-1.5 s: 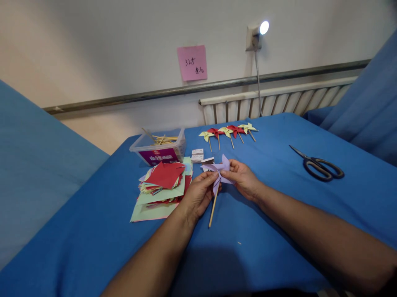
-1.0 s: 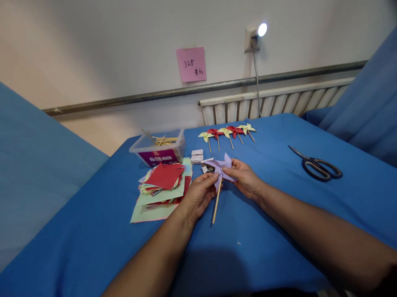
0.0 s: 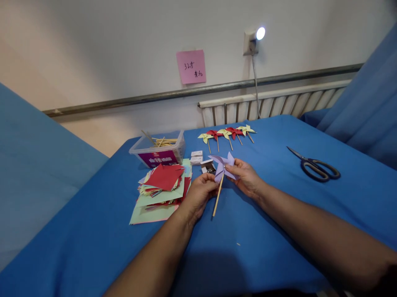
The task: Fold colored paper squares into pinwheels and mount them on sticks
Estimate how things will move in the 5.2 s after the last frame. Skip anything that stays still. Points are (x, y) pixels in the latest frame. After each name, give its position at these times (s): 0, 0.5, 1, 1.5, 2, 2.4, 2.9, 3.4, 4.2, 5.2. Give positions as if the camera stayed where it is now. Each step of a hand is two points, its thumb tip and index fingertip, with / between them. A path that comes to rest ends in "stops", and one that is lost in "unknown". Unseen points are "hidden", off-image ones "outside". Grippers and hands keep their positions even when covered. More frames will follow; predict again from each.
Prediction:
purple paper pinwheel on a stick: (223, 166) (219, 175) (217, 174) (216, 176) stops
left hand: (222, 185)/(217, 180) (221, 177)/(216, 177) (220, 176)/(217, 175) (218, 177)/(214, 179) (220, 180)/(220, 178) (220, 179)/(220, 176) (219, 178)/(217, 177) (218, 178)/(214, 179) (219, 180)/(215, 180) (220, 181)/(220, 178)
right hand: (225, 166)/(225, 162) (219, 175)/(221, 167) (216, 174)/(220, 167) (216, 177)/(219, 169) (216, 180)/(218, 170) (215, 180)/(219, 169) (215, 179)/(219, 169) (218, 174)/(220, 169) (216, 180)/(220, 170) (217, 180)/(220, 170)

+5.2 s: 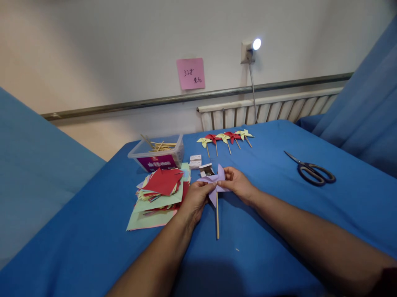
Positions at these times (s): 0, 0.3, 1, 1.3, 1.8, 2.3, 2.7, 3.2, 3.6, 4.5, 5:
purple paper pinwheel on a stick: (216, 182) (217, 183) (217, 181) (217, 181) (220, 184) (207, 174) (206, 173) (208, 174) (207, 173) (208, 176) (207, 173)
left hand: (220, 185)/(219, 183) (220, 186)/(219, 183) (220, 184)/(217, 180) (217, 181)/(214, 181) (220, 184)/(218, 182) (208, 176)/(203, 176) (207, 174)/(201, 175) (209, 175)/(204, 175) (208, 175)/(204, 176) (211, 176)/(209, 173) (210, 176)/(206, 173)
right hand: (216, 184)/(219, 175) (216, 184)/(219, 174) (216, 184)/(218, 174) (223, 168)/(219, 173) (224, 168)/(226, 173) (222, 174)/(222, 178) (205, 201)/(208, 200) (203, 206)/(207, 201) (204, 204)/(212, 202) (210, 204)/(214, 202) (211, 200)/(216, 195)

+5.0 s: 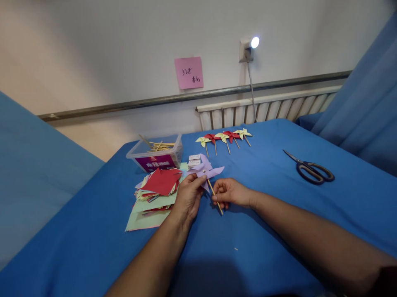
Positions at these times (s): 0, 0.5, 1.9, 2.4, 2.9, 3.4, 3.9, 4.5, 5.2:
purple paper pinwheel on a stick: (206, 172) (240, 140) (251, 132) stops
red paper square: (163, 181) (163, 181) (163, 181) (163, 181) (163, 181) (163, 181) (172, 178) (165, 173) (198, 172)
left hand: (209, 176)/(205, 173) (215, 182)/(213, 179) (221, 188)/(219, 186) (226, 199)/(226, 196) (226, 199)/(228, 196) (221, 196)/(224, 192) (176, 183)/(171, 180) (167, 176)/(169, 180) (187, 167)/(184, 169)
right hand: (210, 200)/(215, 195) (240, 158)/(240, 159) (257, 140)/(256, 140) unknown

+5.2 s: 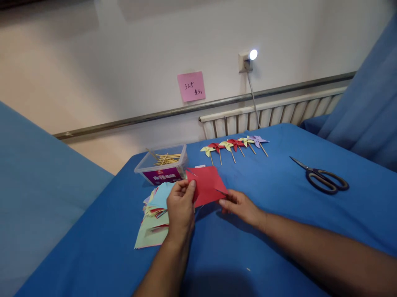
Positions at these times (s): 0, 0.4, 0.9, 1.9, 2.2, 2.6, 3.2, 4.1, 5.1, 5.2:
red paper square: (206, 185) (221, 190) (221, 190) (222, 193) (225, 188) (228, 186) (218, 189) stops
left hand: (194, 181)/(191, 182) (216, 188)/(215, 186) (218, 189)/(216, 188) (210, 194)/(215, 190) (219, 195)/(210, 178) (211, 184)/(220, 184) (217, 188)/(217, 185) (217, 188)/(218, 184) (224, 194)/(222, 187) (225, 195)/(222, 188)
right hand: (219, 203)/(218, 202) (228, 188)/(223, 188) (227, 189)/(224, 186) (237, 179)/(220, 184) (231, 184)/(226, 183) (232, 180)/(228, 179) (229, 188)/(224, 186) (223, 202)/(222, 201) (228, 195)/(230, 200) (228, 195)/(230, 200)

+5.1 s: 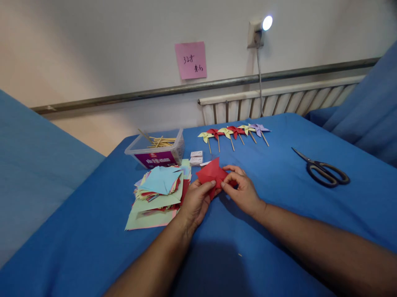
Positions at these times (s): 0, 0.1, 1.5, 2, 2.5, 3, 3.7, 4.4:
red paper square: (212, 175) (212, 175) (212, 175) (215, 179) (221, 191) (223, 176) (211, 176) (213, 177)
left hand: (218, 182)/(217, 175) (219, 182)/(217, 175) (221, 181)/(218, 174) (218, 181)/(215, 175) (222, 195)/(218, 181) (218, 181)/(214, 178) (210, 178)/(210, 177) (216, 181)/(215, 183)
right hand: (223, 183)/(225, 188) (223, 183)/(225, 188) (223, 184)/(224, 189) (223, 177)/(227, 166) (218, 192)/(216, 184) (224, 175)/(223, 171) (224, 182)/(226, 167) (219, 190)/(217, 190)

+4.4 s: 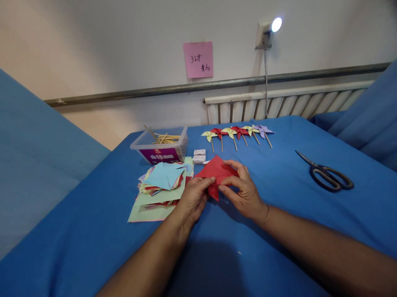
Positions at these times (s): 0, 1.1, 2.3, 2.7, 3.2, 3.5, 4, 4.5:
red paper square: (216, 175) (215, 176) (215, 177) (222, 185) (224, 196) (225, 179) (223, 182) (214, 176)
left hand: (218, 179)/(217, 181) (222, 181)/(220, 182) (222, 181)/(221, 182) (220, 189)/(220, 190) (222, 201)/(218, 201) (220, 178)/(217, 177) (225, 183)/(225, 181) (213, 177)/(210, 173)
right hand: (221, 188)/(219, 188) (223, 183)/(227, 187) (224, 183)/(227, 188) (229, 169)/(227, 170) (221, 198)/(221, 187) (226, 176)/(229, 171) (224, 178)/(229, 173) (228, 187)/(224, 167)

